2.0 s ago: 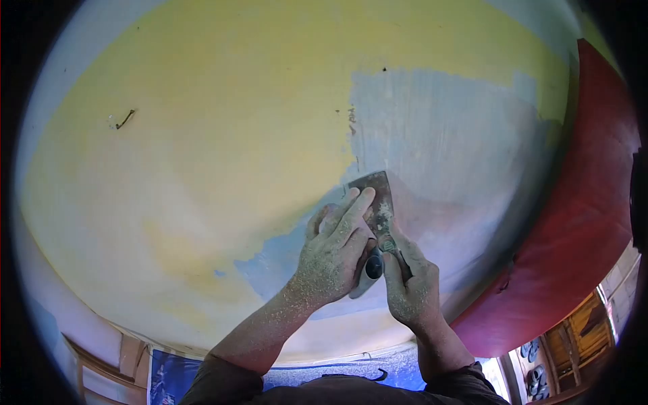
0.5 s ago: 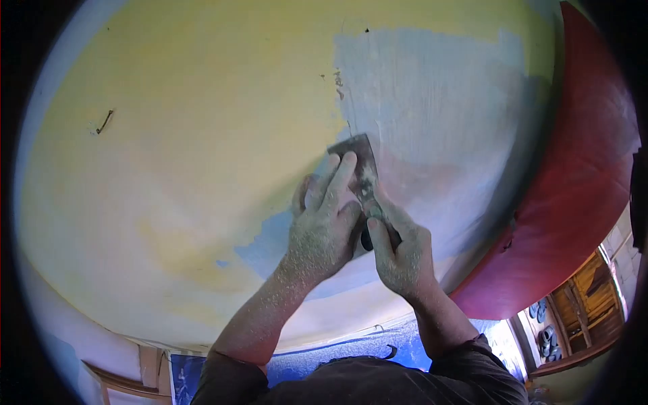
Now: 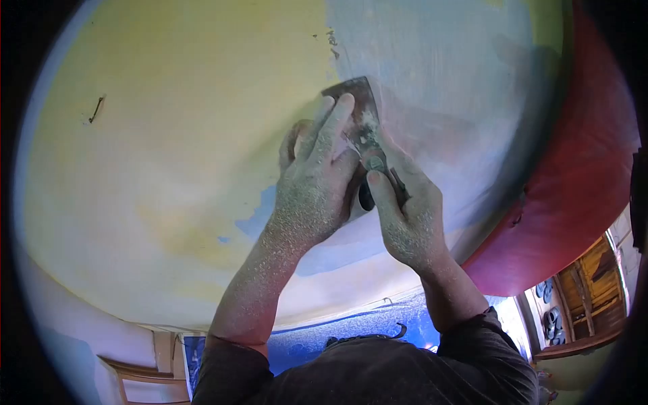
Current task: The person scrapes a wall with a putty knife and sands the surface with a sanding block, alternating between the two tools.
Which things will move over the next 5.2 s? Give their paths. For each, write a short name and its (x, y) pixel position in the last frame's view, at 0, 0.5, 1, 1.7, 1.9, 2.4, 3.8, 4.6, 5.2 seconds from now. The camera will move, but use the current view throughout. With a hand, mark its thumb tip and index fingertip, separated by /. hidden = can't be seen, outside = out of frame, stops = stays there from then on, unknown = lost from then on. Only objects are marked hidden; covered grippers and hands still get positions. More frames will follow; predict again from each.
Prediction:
metal putty knife: (362, 132) (373, 155) (360, 117) (361, 113) (363, 121) (364, 96) (376, 134) (379, 125) (370, 94)
folded sandpaper sanding block: (362, 199) (368, 209) (359, 179) (362, 176) (365, 182) (369, 159) (380, 183) (377, 176) (370, 152)
left hand: (352, 174)/(351, 163) (364, 178)/(362, 154) (352, 151)/(348, 129) (351, 145)/(346, 126) (351, 152)/(350, 125) (356, 135)/(358, 96) (377, 168)/(358, 160) (373, 160)/(358, 156) (361, 143)/(349, 137)
right hand: (379, 179)/(383, 133) (384, 193)/(389, 150) (375, 161)/(381, 117) (375, 158)/(379, 115) (378, 167)/(381, 124) (378, 137)/(375, 100) (387, 165)/(386, 124) (396, 157)/(392, 119) (387, 131)/(384, 97)

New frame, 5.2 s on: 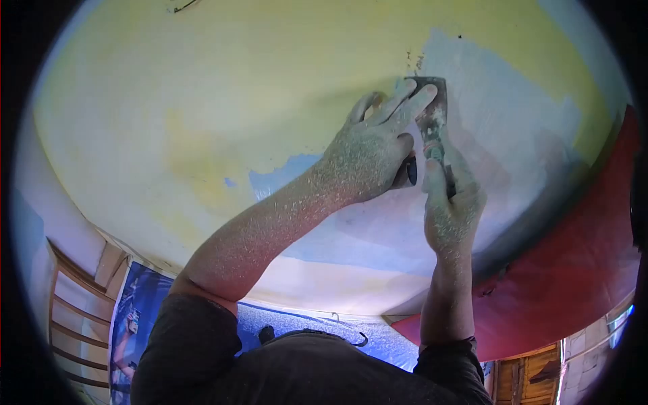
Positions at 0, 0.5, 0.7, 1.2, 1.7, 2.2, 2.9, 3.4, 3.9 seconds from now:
metal putty knife: (432, 128) (426, 132) (423, 108) (431, 125) (435, 90) (434, 95) (442, 74) (435, 97) (418, 144)
folded sandpaper sanding block: (408, 173) (406, 178) (407, 154) (416, 170) (422, 135) (419, 141) (426, 118) (418, 146) (399, 186)
left hand: (404, 163)/(397, 153) (408, 162)/(395, 154) (408, 143)/(395, 133) (420, 153)/(428, 121) (421, 134)/(428, 103) (420, 136)/(422, 106) (427, 115)/(429, 87) (425, 133)/(433, 100) (407, 172)/(414, 139)
right hand: (433, 163)/(442, 135) (429, 168)/(436, 137) (427, 145)/(433, 115) (433, 155)/(439, 129) (437, 127)/(437, 109) (435, 133)/(440, 112) (445, 107)/(444, 87) (438, 130)/(441, 106) (418, 178)/(426, 147)

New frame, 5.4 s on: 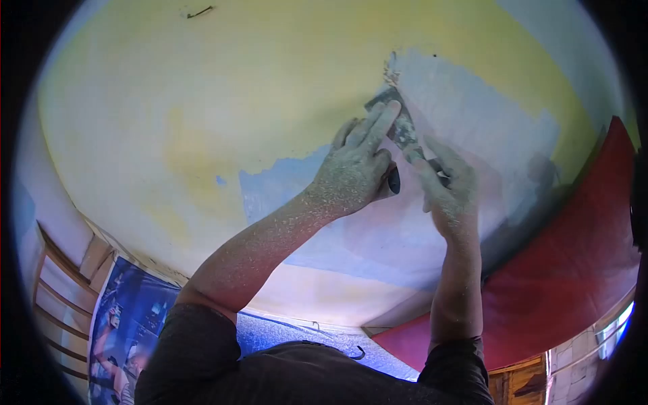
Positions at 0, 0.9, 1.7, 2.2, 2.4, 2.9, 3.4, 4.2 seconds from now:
metal putty knife: (403, 132) (466, 124) (447, 99) (445, 94) (447, 93) (447, 86) (448, 81) (442, 70)
folded sandpaper sanding block: (391, 182) (338, 174) (316, 166) stops
left hand: (385, 175)/(376, 167) (337, 150)/(331, 145) (324, 128)/(316, 145) (325, 129)/(315, 146) (327, 129)/(318, 143) (327, 128)/(314, 145) (328, 126)/(316, 144) (326, 131)/(310, 149)
right hand: (419, 160)/(423, 142) (572, 177)/(544, 176) (538, 115)/(520, 128) (530, 103)/(514, 110) (553, 119)/(527, 129) (554, 121)/(526, 126) (547, 106)/(520, 114) (542, 95)/(504, 94)

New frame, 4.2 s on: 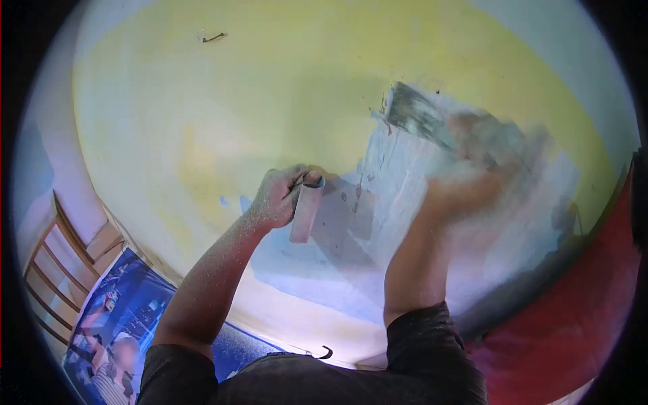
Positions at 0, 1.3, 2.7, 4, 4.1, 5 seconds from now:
metal putty knife: (430, 122) (395, 110) (447, 116) (419, 88) (443, 94) (435, 113)
right hand: (551, 151)/(503, 151) (506, 102)/(477, 121) (568, 152)/(526, 162) (540, 83)/(506, 102) (576, 128)/(537, 139) (567, 133)/(531, 141)

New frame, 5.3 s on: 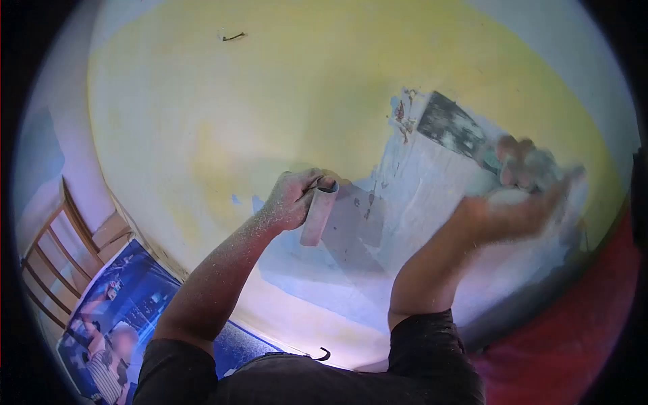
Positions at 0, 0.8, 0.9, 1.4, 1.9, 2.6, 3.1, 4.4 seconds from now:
metal putty knife: (468, 139) (464, 147) (421, 133) (435, 151) (440, 154) (438, 153) (440, 162) (409, 186)
right hand: (565, 158)/(536, 163) (561, 183)/(527, 186) (534, 157)/(509, 162) (544, 186)/(514, 200) (543, 173)/(509, 195) (536, 161)/(506, 188) (550, 175)/(513, 198) (501, 228)/(473, 243)

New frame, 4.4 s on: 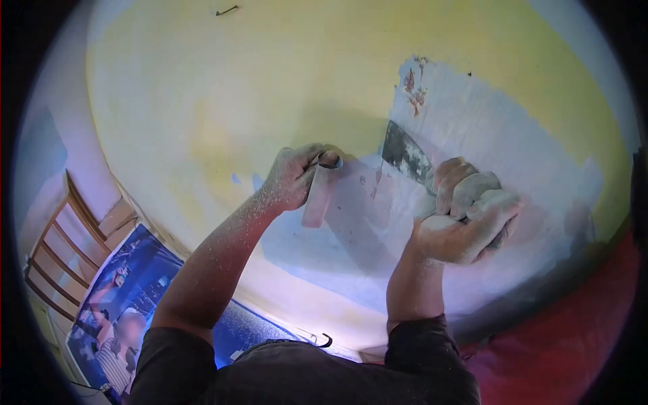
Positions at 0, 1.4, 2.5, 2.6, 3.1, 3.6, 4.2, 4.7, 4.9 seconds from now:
metal putty knife: (419, 167) (425, 183) (352, 249) (326, 265) (270, 254) (310, 270) (293, 160) (386, 88) (413, 148)
folded sandpaper sanding block: (321, 192) (325, 193) (290, 238) (291, 280) (249, 256) (272, 181) outside outside (364, 1)
left hand: (335, 155)/(319, 171) (337, 158)/(325, 172) (294, 214)/(295, 220) (296, 261)/(302, 259) (248, 231)/(254, 231) (277, 182)/(268, 177) outside outside outside
right hand: (511, 215)/(482, 228) (508, 237)/(480, 238) (351, 253)/(351, 259) (329, 269)/(323, 271) (287, 281)/(284, 260) (313, 292)/(309, 293) (284, 195)/(291, 196) (386, 133)/(389, 126) (410, 178)/(413, 170)

